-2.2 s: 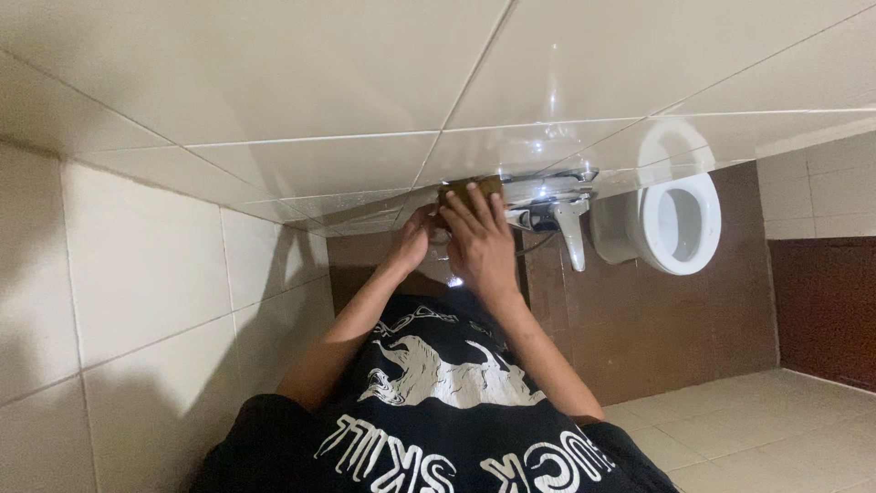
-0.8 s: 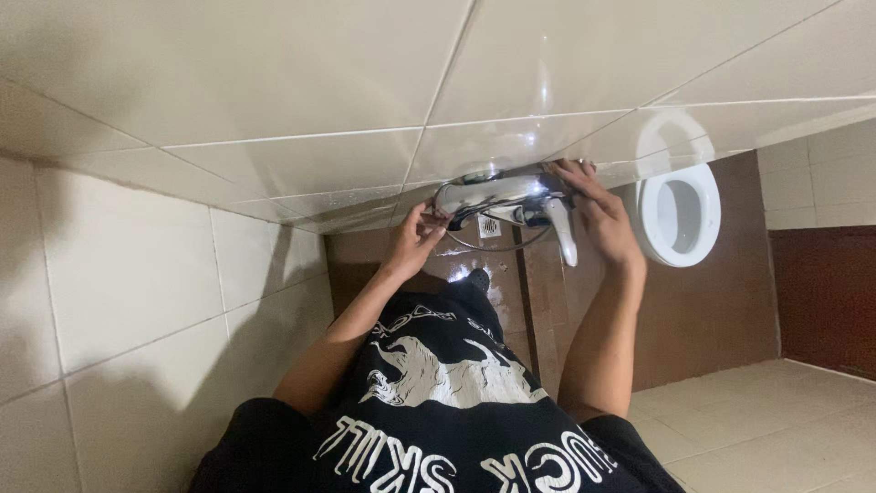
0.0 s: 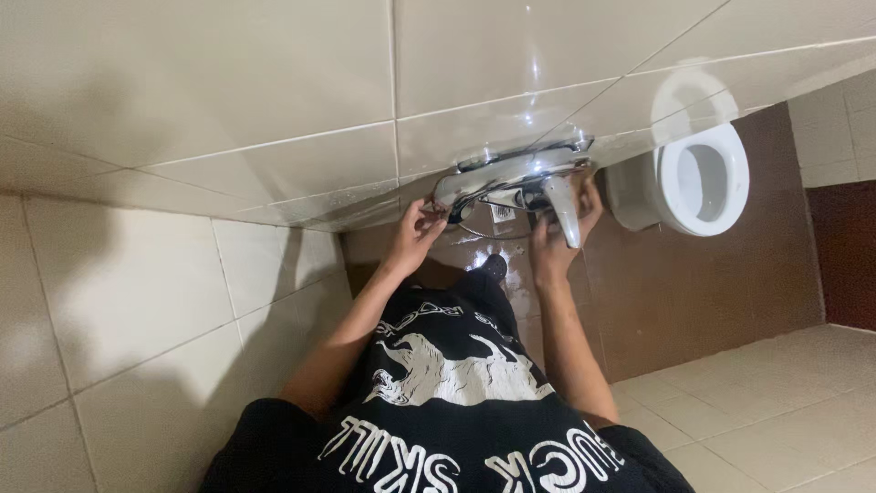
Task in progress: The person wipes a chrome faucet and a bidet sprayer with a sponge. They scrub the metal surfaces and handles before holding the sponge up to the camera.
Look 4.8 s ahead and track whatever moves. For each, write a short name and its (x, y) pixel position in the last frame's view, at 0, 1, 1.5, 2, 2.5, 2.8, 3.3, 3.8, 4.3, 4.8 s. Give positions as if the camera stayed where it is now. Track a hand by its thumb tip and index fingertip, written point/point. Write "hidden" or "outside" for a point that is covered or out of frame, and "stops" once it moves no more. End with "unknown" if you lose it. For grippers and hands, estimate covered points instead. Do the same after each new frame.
brown scouring sponge: (580, 185) (497, 223) (496, 254) (487, 257) (492, 225) (494, 225) (493, 220) (503, 251) (477, 198) (446, 201)
left hand: (443, 222)/(430, 199) (448, 256)/(444, 242) (492, 260)/(494, 246) (474, 263)/(487, 239) (474, 253)/(493, 224) (475, 243)/(494, 212) (481, 243)/(495, 214) (479, 258)/(486, 227) (431, 230)/(435, 216) (418, 225)/(434, 226)
right hand: (550, 210)/(578, 176) (501, 242)/(507, 221) (517, 235)/(511, 229) (494, 264)/(498, 243) (504, 241)/(503, 229) (499, 238)/(505, 219) (502, 245)/(506, 222) (496, 253)/(501, 242) (487, 228)/(481, 190) (426, 237)/(434, 192)

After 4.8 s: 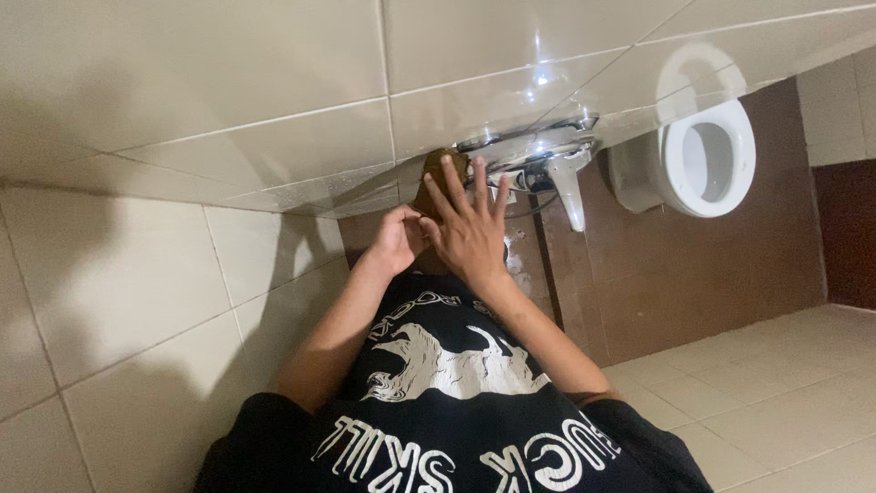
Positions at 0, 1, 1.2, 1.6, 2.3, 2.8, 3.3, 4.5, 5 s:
brown scouring sponge: (442, 182) (458, 177) (476, 172) (516, 161) (519, 146) (527, 154) (486, 156) (458, 156) (501, 125)
chrome faucet lever: (569, 193) (569, 193) (569, 193) (569, 193) (569, 193) (498, 199) (443, 183) (402, 161) (400, 166)
left hand: (416, 209)/(433, 210) (405, 194)/(411, 188) (421, 196)/(427, 192) (423, 197)/(428, 192) (477, 220)/(489, 211) (532, 243)/(540, 225) (487, 212)/(493, 194) (427, 177)/(430, 132) (424, 178)/(422, 130)
right hand: (422, 220)/(429, 173) (453, 212)/(455, 170) (468, 206)/(479, 163) (503, 185)/(518, 151) (529, 154)/(538, 119) (543, 160)/(540, 131) (490, 178)/(499, 146) (455, 182)/(452, 151) (507, 128)/(511, 110)

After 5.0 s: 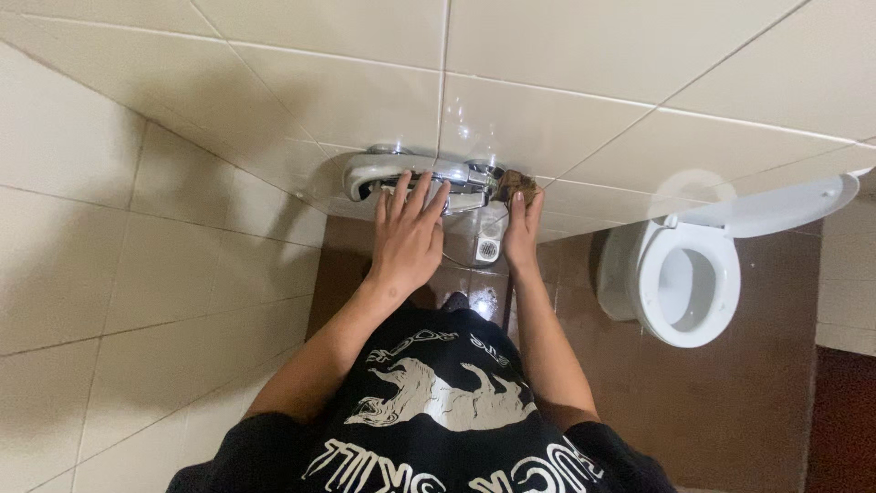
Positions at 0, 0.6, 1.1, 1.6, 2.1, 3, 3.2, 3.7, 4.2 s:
brown scouring sponge: (515, 186) (502, 184) (502, 174) (507, 196) (449, 190) (462, 186) (471, 191) (481, 204) (444, 184)
chrome handheld sprayer with hose: (408, 167) (388, 154) (390, 161) (385, 192) (377, 221) stops
left hand: (437, 222)/(443, 179) (458, 181)/(455, 145) (425, 157)/(425, 146) (439, 220)/(410, 180) (424, 244)/(392, 206) (423, 247)/(395, 212) (425, 246)/(397, 211) (425, 241)/(399, 208) (432, 237)/(401, 202)
right hand: (520, 190)/(526, 174) (506, 190)/(507, 175) (509, 177)/(509, 160) (512, 201)/(517, 179) (449, 210)/(444, 179) (467, 222)/(455, 191) (481, 231)/(473, 193) (494, 219)/(490, 198) (477, 186)/(462, 189)

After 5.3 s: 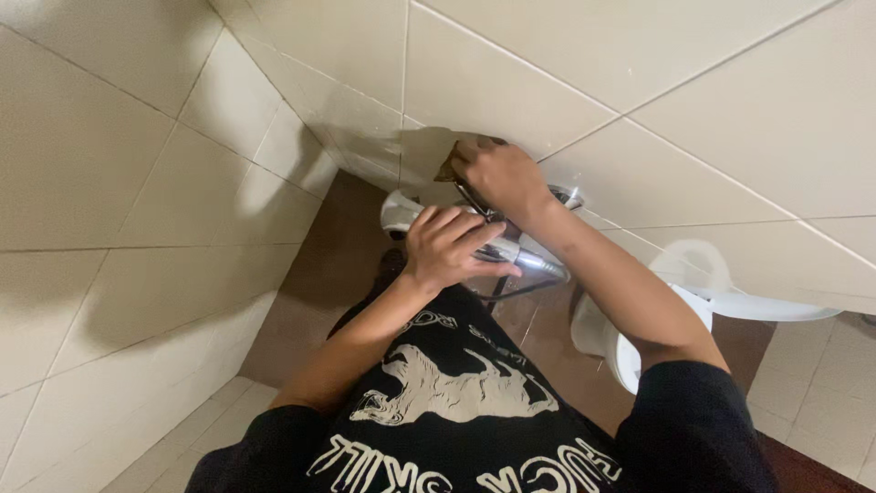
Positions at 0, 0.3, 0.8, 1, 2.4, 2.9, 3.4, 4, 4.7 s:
brown scouring sponge: (460, 160) (463, 173) (465, 183) (495, 194) (447, 267) (517, 199) (524, 179) (497, 172) (519, 185)
chrome handheld sprayer with hose: (450, 231) (456, 235) (461, 233) (461, 233) (468, 222) (474, 262) (469, 268) (472, 275) (476, 284)
left hand: (519, 275)/(494, 229) (523, 272)/(497, 227) (521, 274)/(496, 229) (522, 274)/(496, 227) (508, 243)/(493, 206) (511, 317)/(506, 264) (501, 328)/(502, 279) (505, 334)/(504, 285) (510, 339)/(506, 292)
right hand: (471, 176)/(466, 167) (471, 189)/(466, 171) (477, 199)/(460, 180) (503, 207)/(474, 186) (446, 263)/(445, 254) (518, 209)/(524, 199) (490, 189)/(526, 181) (485, 192)/(489, 190) (498, 197)/(533, 186)

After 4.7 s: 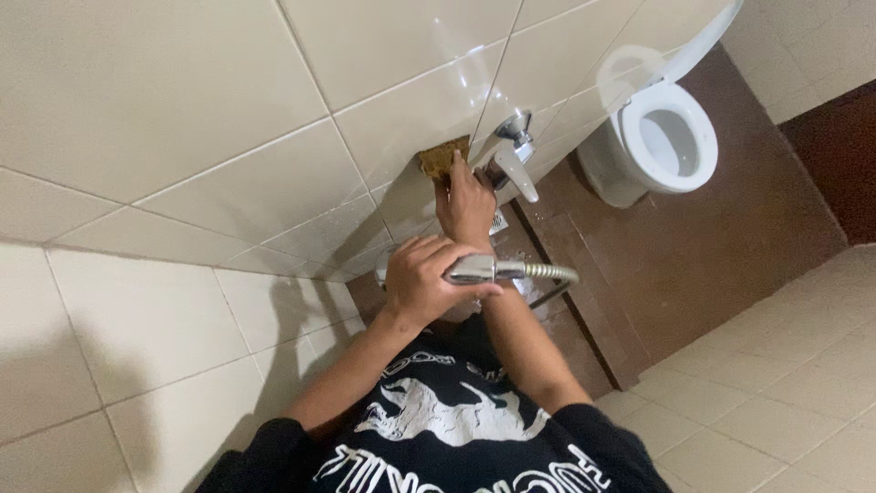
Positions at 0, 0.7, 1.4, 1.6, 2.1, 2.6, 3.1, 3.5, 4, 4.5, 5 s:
brown scouring sponge: (443, 160) (466, 203) (459, 200) (481, 206) (474, 222) (465, 241) (466, 182) (398, 160) (396, 179) (404, 175) (410, 156)
chrome handheld sprayer with hose: (441, 268) (446, 258) (443, 253) (427, 254) (402, 248) (377, 186) (361, 165) (361, 169) (363, 158) (360, 145) (360, 145)
left hand: (500, 291)/(472, 256) (502, 278)/(473, 243) (493, 275)/(468, 243) (475, 268)/(449, 240) (451, 254)/(423, 230) (424, 180)/(396, 170) (365, 148)/(364, 149) (375, 139)/(369, 141) (387, 134)/(388, 130) (384, 201)/(379, 175) (417, 208)/(392, 156)
right hand: (436, 182)/(454, 151) (469, 222)/(480, 205) (478, 203)/(459, 195) (497, 209)/(480, 200) (469, 210)/(477, 194) (476, 240)/(468, 231) (480, 197)/(478, 175) (410, 172)/(396, 155) (403, 206)/(392, 188) (407, 203)/(401, 193) (413, 180)/(401, 166)

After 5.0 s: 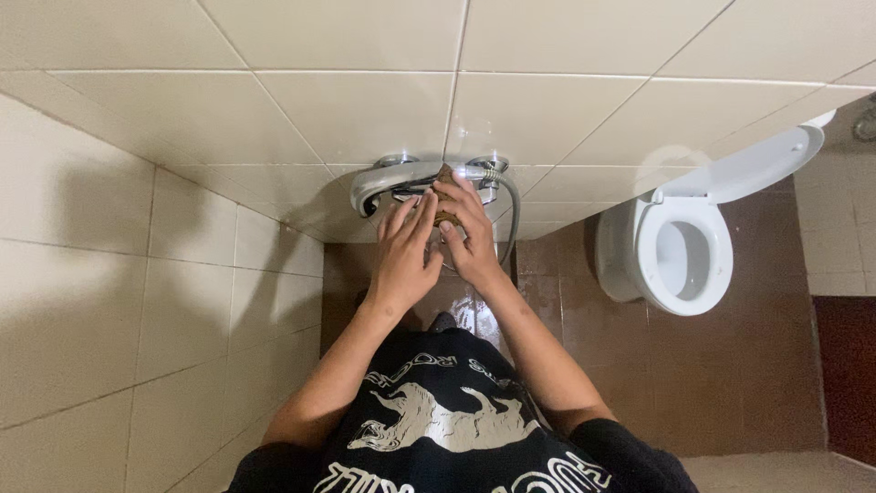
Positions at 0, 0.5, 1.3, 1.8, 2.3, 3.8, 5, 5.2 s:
brown scouring sponge: (446, 199) (446, 204) (490, 241) (491, 199) (484, 206) (423, 215) (491, 399) (501, 420)
chrome faucet lever: (445, 253) (445, 253) (445, 253) (420, 217) (412, 220) (399, 204) (403, 326) (403, 326)
left hand: (435, 248)/(429, 194) (448, 271)/(431, 217) (463, 256)/(454, 229) (439, 228)/(429, 226) (424, 221)/(414, 219) (406, 235)/(405, 222) (462, 387)/(489, 366) (471, 401)/(484, 389)
right hand: (442, 223)/(434, 205) (445, 243)/(434, 229) (513, 228)/(494, 231) (473, 210)/(477, 195) (463, 225)/(462, 211) (410, 250)/(390, 222) (508, 425)/(506, 407) (521, 452)/(519, 435)

